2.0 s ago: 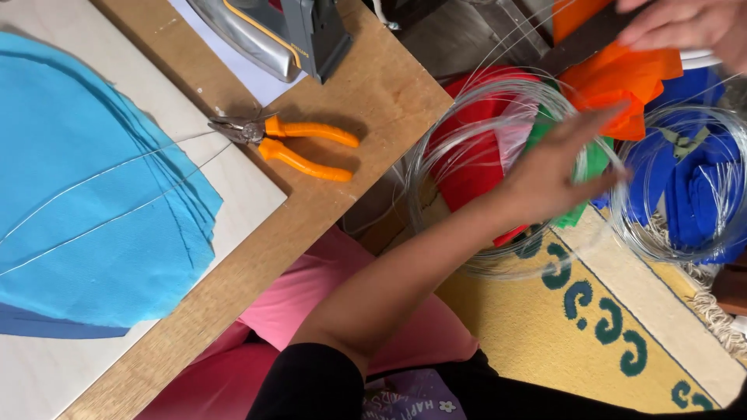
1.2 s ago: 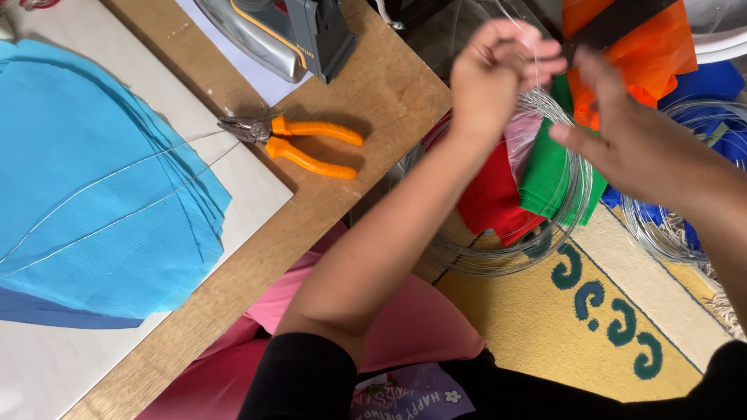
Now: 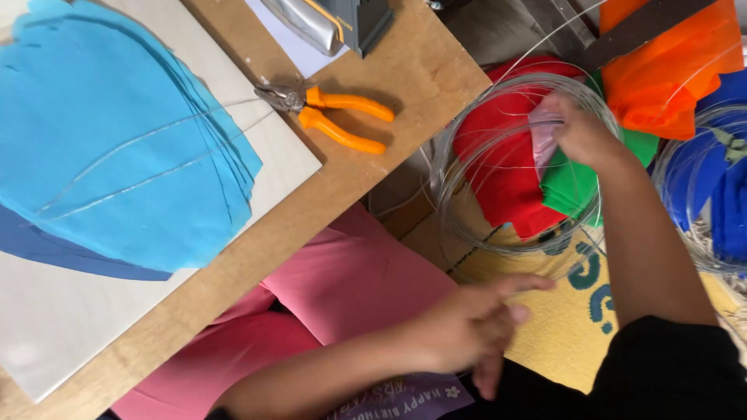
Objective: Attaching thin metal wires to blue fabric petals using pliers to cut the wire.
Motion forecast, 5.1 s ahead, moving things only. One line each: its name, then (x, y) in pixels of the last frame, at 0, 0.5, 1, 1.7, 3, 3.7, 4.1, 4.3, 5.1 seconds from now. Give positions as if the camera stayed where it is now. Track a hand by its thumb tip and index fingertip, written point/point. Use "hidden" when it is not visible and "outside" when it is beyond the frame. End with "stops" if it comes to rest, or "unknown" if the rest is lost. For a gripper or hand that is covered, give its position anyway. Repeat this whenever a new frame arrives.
coil of silver wire: (525, 166) (509, 176) (489, 170) (437, 141) (429, 136) (428, 144) (429, 156) (429, 160) (419, 160)
left hand: (513, 315)/(543, 286) (476, 364)/(477, 358) (414, 232)/(408, 208) (441, 183)/(442, 165) (450, 192)/(457, 170) (443, 178)/(458, 168) (444, 180)/(454, 166) (443, 178)/(454, 167) (444, 169)/(457, 155)
right hand: (562, 135)/(545, 104) (511, 97)/(508, 94) (519, 118)/(514, 117) (483, 117)/(484, 118) (534, 104)/(519, 105) (509, 113)/(502, 107) (495, 116)/(487, 116) (491, 118)/(484, 118) (485, 112)/(480, 113)

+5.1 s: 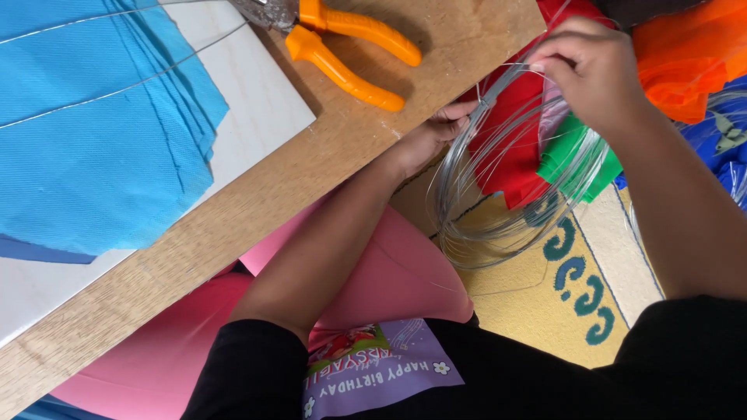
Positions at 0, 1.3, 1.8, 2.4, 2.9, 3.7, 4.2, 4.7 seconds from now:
coil of silver wire: (523, 161) (530, 157) (519, 165) (529, 156) (533, 150) (521, 145) (517, 149) (513, 145)
left hand: (464, 125)/(480, 108) (466, 136)/(481, 117) (462, 134)/(473, 121) (463, 138)/(479, 119) (456, 146)/(474, 117) (451, 124)/(469, 106) (453, 122)/(468, 103) (452, 115)/(469, 98)
right hand: (542, 61)/(537, 61) (584, 42)/(576, 40) (539, 75)/(535, 75) (569, 45)/(568, 39) (600, 31)/(597, 29) (571, 39)/(568, 31) (535, 46)/(537, 46) (533, 38)/(539, 40)

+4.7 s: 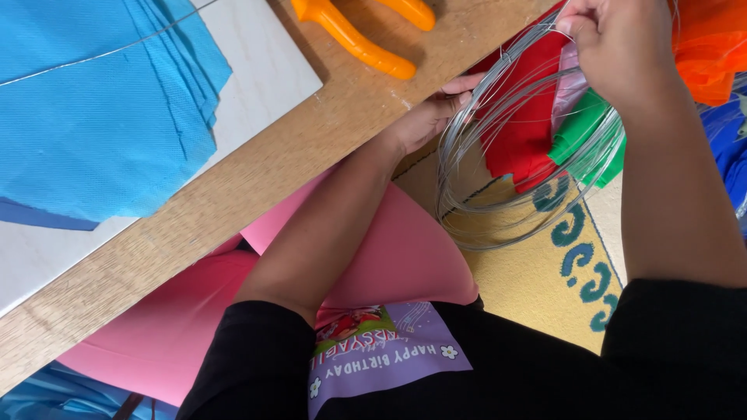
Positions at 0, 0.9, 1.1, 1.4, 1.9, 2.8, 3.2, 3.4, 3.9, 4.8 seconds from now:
coil of silver wire: (532, 131) (548, 124) (558, 118) (565, 115) (554, 120) (563, 118) (550, 120) (548, 118) (548, 125) (546, 137)
left hand: (470, 97)/(488, 80) (489, 76)/(504, 57) (493, 77)/(512, 54) (484, 89)/(502, 56) (488, 97)/(494, 87) (486, 99)/(492, 76) (485, 85)/(483, 86) (478, 75)/(484, 73) (483, 86)/(494, 71) (484, 102)/(507, 78)
right hand: (563, 15)/(569, 17) outside unknown

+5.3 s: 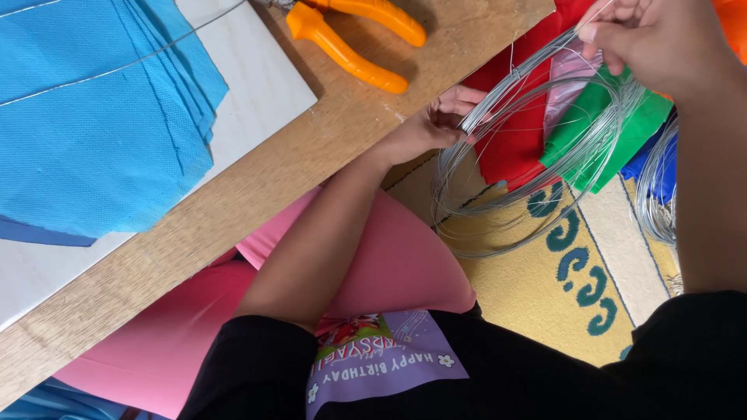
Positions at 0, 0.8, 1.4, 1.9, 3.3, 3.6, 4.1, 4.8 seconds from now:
coil of silver wire: (533, 138) (532, 143) (536, 142) (536, 141) (545, 142) (553, 149) (553, 155) (584, 123)
left hand: (465, 145)/(487, 104) (461, 137)/(488, 105) (468, 133)/(490, 99) (470, 124)/(466, 99) (472, 107)/(479, 118) (458, 132)/(463, 142) (443, 158)/(436, 171) (438, 188)/(422, 203)
right hand: (587, 28)/(586, 25) (572, 39)/(571, 34) (574, 36)/(572, 31) (569, 35)/(567, 31) (567, 33)/(563, 28) (568, 56)/(567, 50) (556, 67)/(560, 56) (633, 11)/(629, 5)

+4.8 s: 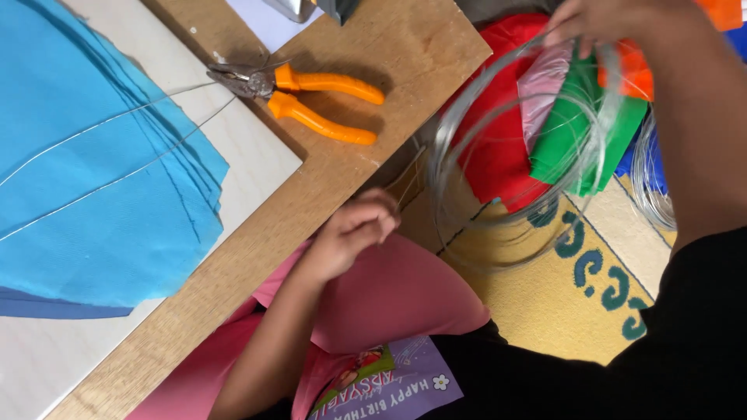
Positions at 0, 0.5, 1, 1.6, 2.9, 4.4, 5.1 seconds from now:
coil of silver wire: (523, 146) (500, 163) stops
single thin wire strand: (403, 192) (367, 244) (405, 188) (427, 222) (408, 198) (399, 179) (404, 300)
left hand: (391, 227)/(379, 243) (365, 281)/(361, 301) (376, 164)/(401, 184) (414, 147)/(417, 144) (429, 143)/(421, 148) (408, 129)/(398, 114) (420, 318)/(465, 272)
right hand: (551, 41)/(550, 35) (575, 16)/(594, 1) (418, 146)/(420, 142) (457, 266)/(435, 262) (425, 149)/(424, 158) (408, 163)/(402, 170) (438, 309)/(432, 320)

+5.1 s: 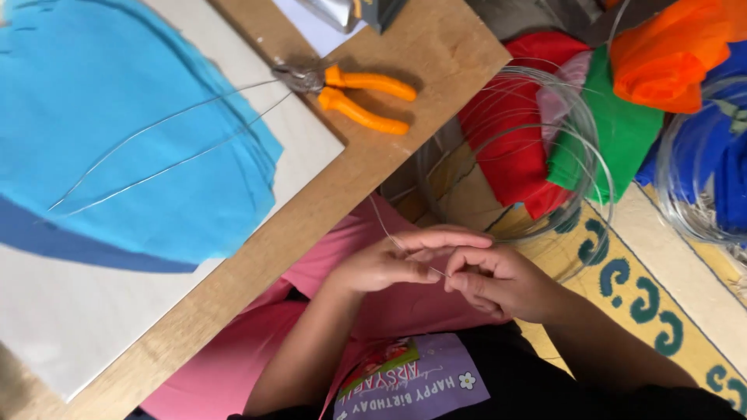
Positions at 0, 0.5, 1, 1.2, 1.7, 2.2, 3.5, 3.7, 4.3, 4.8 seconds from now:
single thin wire strand: (426, 267) (345, 287) (268, 307) (247, 256) outside (67, 202) (143, 136) (138, 143) (175, 157) (121, 150)
left hand: (440, 281)/(482, 240) (394, 339)/(451, 344) outside outside outside outside (156, 156)/(163, 142) (176, 162)/(182, 153) (153, 160)/(155, 152) (137, 154)/(149, 156)
right hand: (457, 278)/(451, 289) (460, 322)/(436, 325) (662, 173)/(662, 197) (620, 148)/(622, 151) (546, 133)/(554, 57) (222, 232)/(217, 229) (258, 203)/(244, 189) (211, 179)/(199, 185) (237, 201)/(218, 190) (196, 226)/(155, 211)

